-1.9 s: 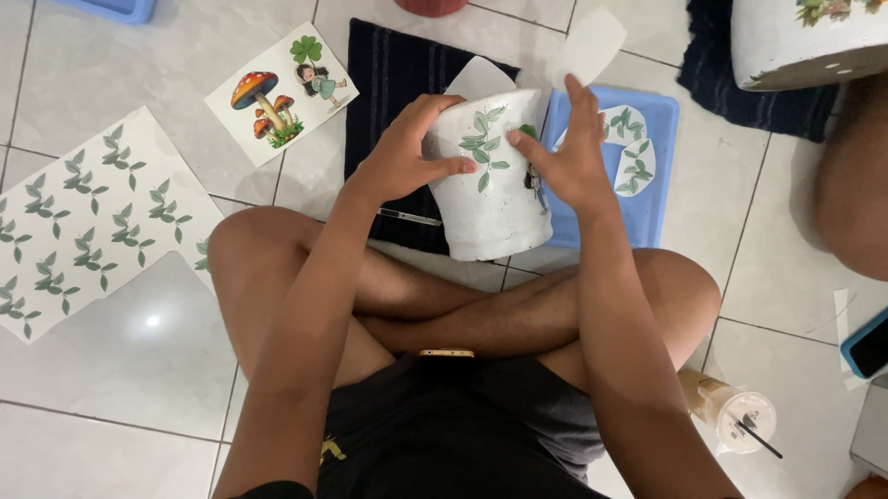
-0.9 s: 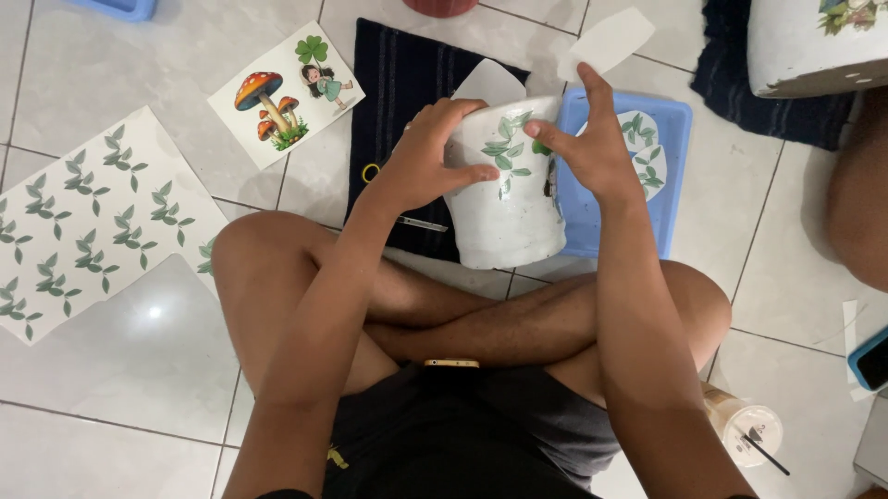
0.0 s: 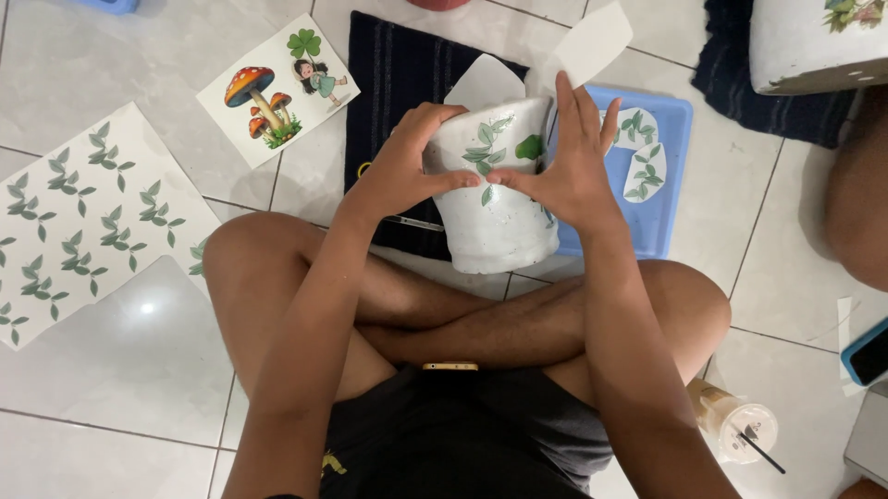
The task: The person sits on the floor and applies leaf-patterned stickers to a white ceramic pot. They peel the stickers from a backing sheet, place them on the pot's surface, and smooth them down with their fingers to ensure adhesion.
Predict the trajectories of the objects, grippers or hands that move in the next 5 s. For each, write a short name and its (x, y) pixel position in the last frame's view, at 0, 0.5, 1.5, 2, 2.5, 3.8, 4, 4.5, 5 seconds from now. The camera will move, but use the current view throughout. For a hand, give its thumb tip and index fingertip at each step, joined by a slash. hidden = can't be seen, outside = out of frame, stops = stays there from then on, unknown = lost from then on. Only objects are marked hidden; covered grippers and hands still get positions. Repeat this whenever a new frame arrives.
white ceramic pot with girl picture: (494, 187) (490, 189) (490, 185) (489, 186) (491, 180) (484, 243) (484, 243) (484, 243) (507, 165)
blank white backing paper: (587, 49) (572, 49) (611, 81) (613, 59) (624, 46) (642, 166) (599, 230) (394, 269) outside
left hand: (479, 183)/(470, 119) (477, 183)/(467, 122) (482, 169)/(478, 114) (482, 149)/(476, 117) (482, 141)/(478, 118) (502, 337)/(504, 281) (490, 344)/(491, 292) (360, 281)/(365, 261) outside
right hand: (484, 177)/(562, 76) (478, 180)/(551, 78) (497, 194)/(583, 100) (497, 133)/(584, 73) (500, 133)/(593, 57) (648, 181)/(626, 158) (690, 224)/(605, 235) (472, 338)/(458, 351) (500, 255)/(523, 266)

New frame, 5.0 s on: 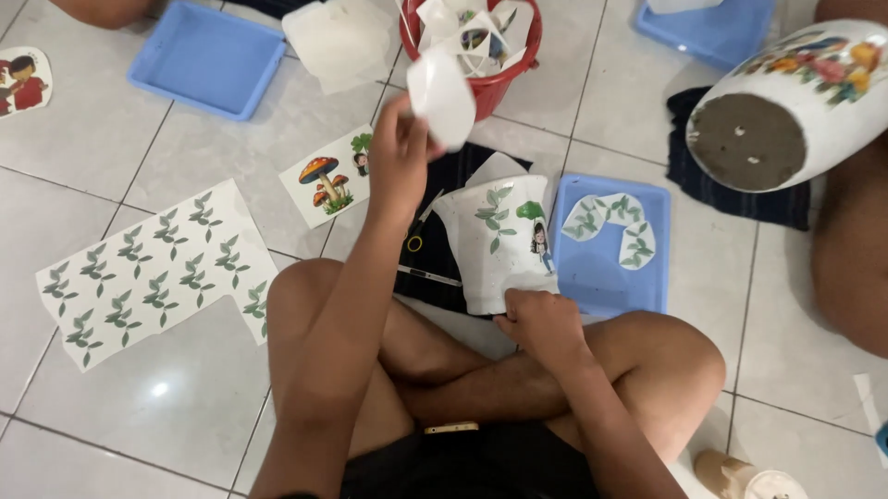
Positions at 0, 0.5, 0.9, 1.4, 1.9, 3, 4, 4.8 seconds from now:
cut-out leaf sticker: (622, 209) (622, 209) (622, 209) (622, 209) (622, 209) (622, 209) (598, 192) (592, 201)
slim silver craft knife: (429, 276) (429, 276) (429, 276) (429, 276) (429, 276) (421, 241) stops
left hand: (416, 117)/(411, 93) (529, 152)/(503, 170) (520, 164)/(508, 177) (411, 253)/(410, 231) (419, 278)/(424, 268) (409, 230)/(407, 233) (408, 227)/(409, 228) (416, 225)/(415, 225)
right hand: (503, 317)/(523, 323) (484, 312)/(497, 318) (466, 338)/(479, 342) (584, 236)/(584, 234) (587, 218)/(590, 237) (575, 219)/(581, 224) (617, 203)/(611, 209) (599, 197)/(615, 193)

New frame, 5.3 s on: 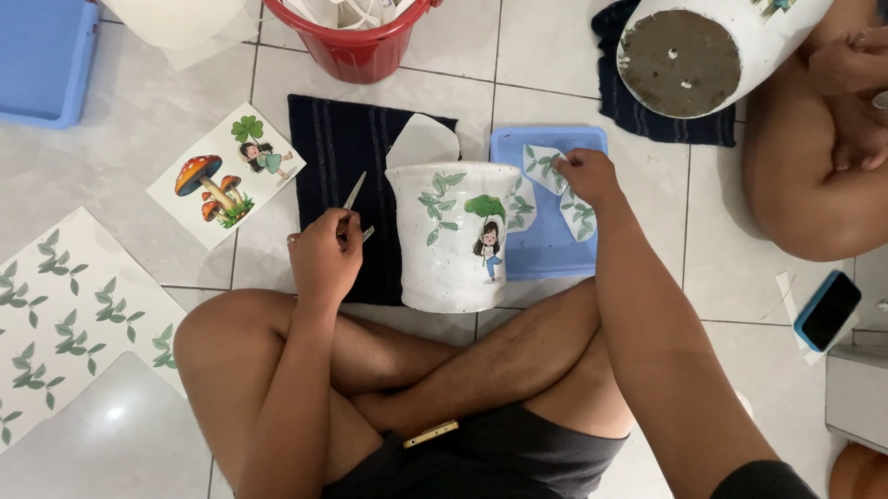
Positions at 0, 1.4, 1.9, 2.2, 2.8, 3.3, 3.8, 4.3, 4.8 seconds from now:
white ceramic pot with girl picture: (452, 236) (452, 236) (452, 236) (452, 236) (464, 244) (430, 254) (425, 253) (445, 256) (451, 282)
cut-out leaf sticker: (545, 168) (538, 171) (547, 166) (568, 145) (576, 151) (572, 164) (558, 170) (563, 173) (572, 159)
slim silver craft knife: (366, 234) (369, 233) (365, 240) (362, 260) (355, 315) stops
left hand: (354, 221)/(354, 221) (358, 222)/(357, 223) (355, 221)/(356, 216) (366, 232)/(368, 223) (497, 168)/(485, 165) (366, 168)/(404, 176) (434, 156)/(433, 171) (481, 168)/(472, 164) (384, 179)/(389, 124)
right hand: (557, 162)/(559, 167) (549, 172)/(551, 173) (556, 167)/(562, 166) (582, 150)/(587, 149) (589, 160)/(593, 163) (576, 175)/(588, 159) (574, 174)/(574, 165) (575, 176)/(571, 165) (584, 146)/(585, 150)

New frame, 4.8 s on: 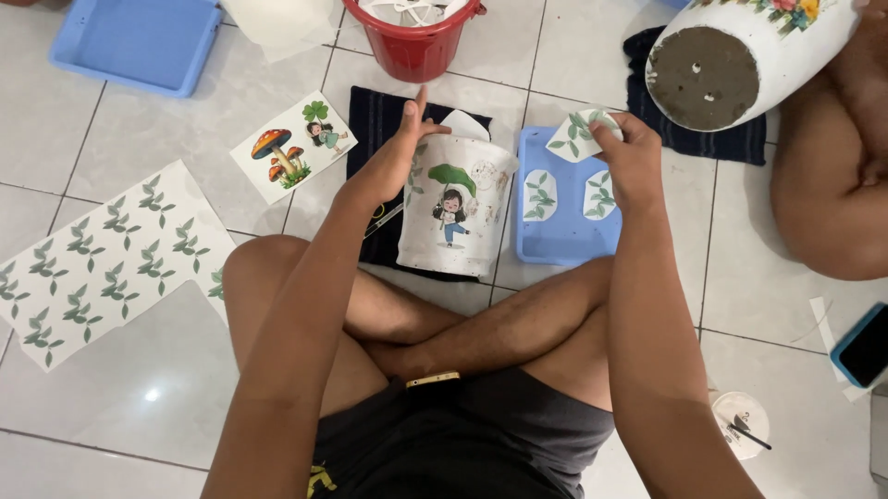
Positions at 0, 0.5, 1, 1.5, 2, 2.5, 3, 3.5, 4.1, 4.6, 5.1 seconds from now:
white ceramic pot with girl picture: (455, 204) (455, 198) (455, 198) (455, 198) (456, 204) (436, 211) (436, 208) (455, 221) (459, 178) stops
cut-out leaf sticker: (580, 134) (534, 172) (482, 275) (490, 183) (550, 152) (503, 194) (527, 189) (577, 163) (567, 172) (547, 179) (535, 179)
yellow-handled scissors: (375, 189) (375, 189) (375, 189) (375, 189) (375, 189) (375, 189) (375, 189) (375, 189) (375, 189) (385, 183) (326, 171)
slim silver craft knife: (384, 218) (384, 218) (384, 218) (384, 218) (384, 218) hidden hidden hidden hidden (385, 212) (364, 197)
left hand: (409, 104)/(423, 85) (359, 181)/(390, 165) (479, 239)/(465, 197) (457, 184)/(440, 156) (487, 135)/(468, 146) (458, 136)/(447, 156) (402, 191)/(397, 167) (493, 156)/(470, 171) (488, 100)/(452, 123) (391, 218)/(377, 195) (378, 149)/(366, 133)
right hand: (592, 124)/(593, 128) (549, 151)/(536, 145) (489, 255)/(458, 206) (505, 182)/(504, 156) (569, 147)/(569, 137) (512, 182)/(513, 166) (539, 178)/(541, 158) (590, 153)/(592, 147) (578, 153)/(579, 155) (552, 160)/(556, 164) (535, 157)/(538, 161)

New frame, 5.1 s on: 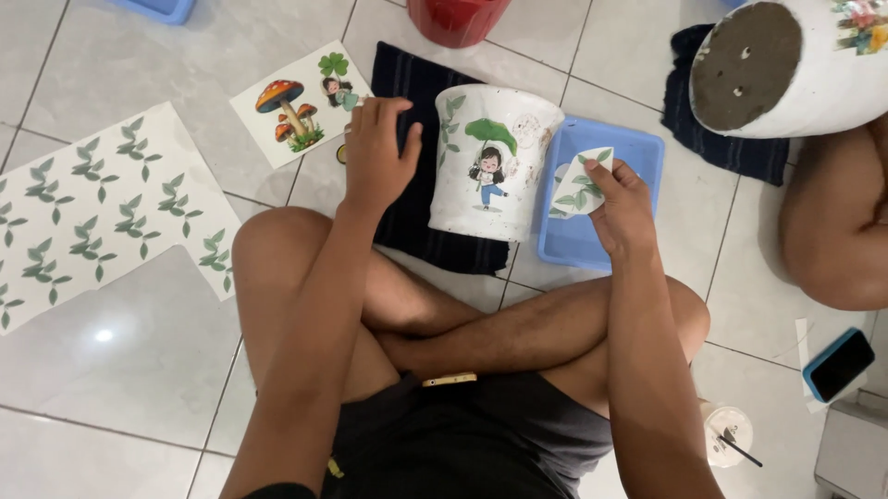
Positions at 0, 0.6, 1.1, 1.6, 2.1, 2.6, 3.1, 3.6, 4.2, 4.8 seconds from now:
white ceramic pot with girl picture: (493, 162) (493, 165) (462, 165) stops
cut-out leaf sticker: (581, 183) (576, 179) (507, 186) (500, 193) (479, 202) (435, 176) (417, 168) (402, 167) (413, 164) (450, 168)
cut-out leaf sticker: (628, 200) (628, 200) (628, 200) (628, 200) (628, 200) (609, 197) (574, 229) stops
slim silver craft knife: (403, 183) (383, 154) stops
left hand: (416, 128)/(406, 109) (559, 98)/(496, 105) (487, 84)/(430, 103) (413, 192)/(406, 168) (474, 198)/(465, 184) (421, 178)/(417, 170) (401, 166)/(400, 161) (385, 167)/(384, 163) (394, 163)/(393, 159) (444, 166)/(433, 156)
right hand: (587, 161)/(587, 164) (590, 164)/(586, 167) (525, 167)/(526, 190) (524, 179)/(516, 180) (505, 184)/(497, 167) (586, 218)/(578, 228) (557, 181)/(586, 212) (460, 184)/(460, 201) (559, 213)/(558, 214) (557, 181)/(559, 204)

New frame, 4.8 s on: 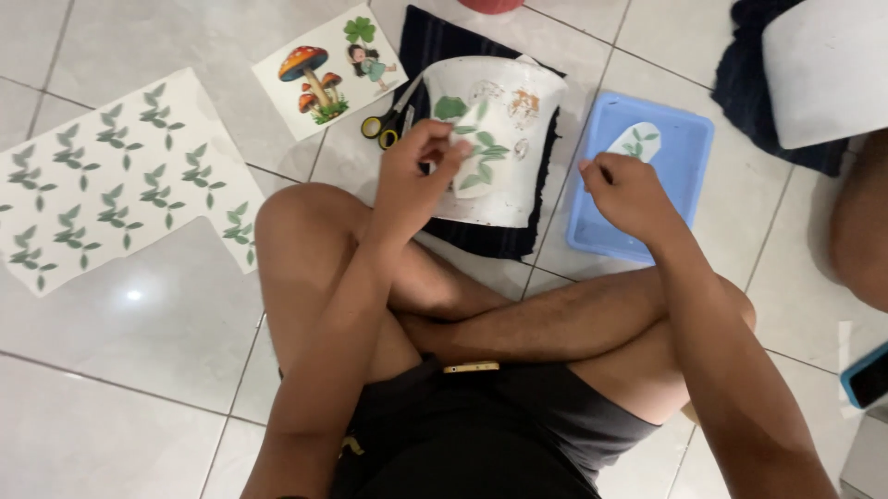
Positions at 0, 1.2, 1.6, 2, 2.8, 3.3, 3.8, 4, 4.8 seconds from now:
cut-out leaf sticker: (481, 148) (506, 163) (508, 163) (508, 168) (506, 163) (504, 163) (508, 159) stops
left hand: (475, 146)/(464, 134) (495, 160)/(503, 140) (448, 146)/(445, 112) (471, 228)/(481, 199) (476, 229)/(493, 200) (472, 216)/(490, 198) stops
right hand: (594, 165)/(593, 189) (522, 168)/(525, 183) (526, 169)/(532, 181) (520, 170)/(517, 177) (537, 148)/(521, 153) (524, 116)/(526, 126) (533, 107)/(531, 113) (535, 102)/(533, 102) (567, 81)/(567, 79)

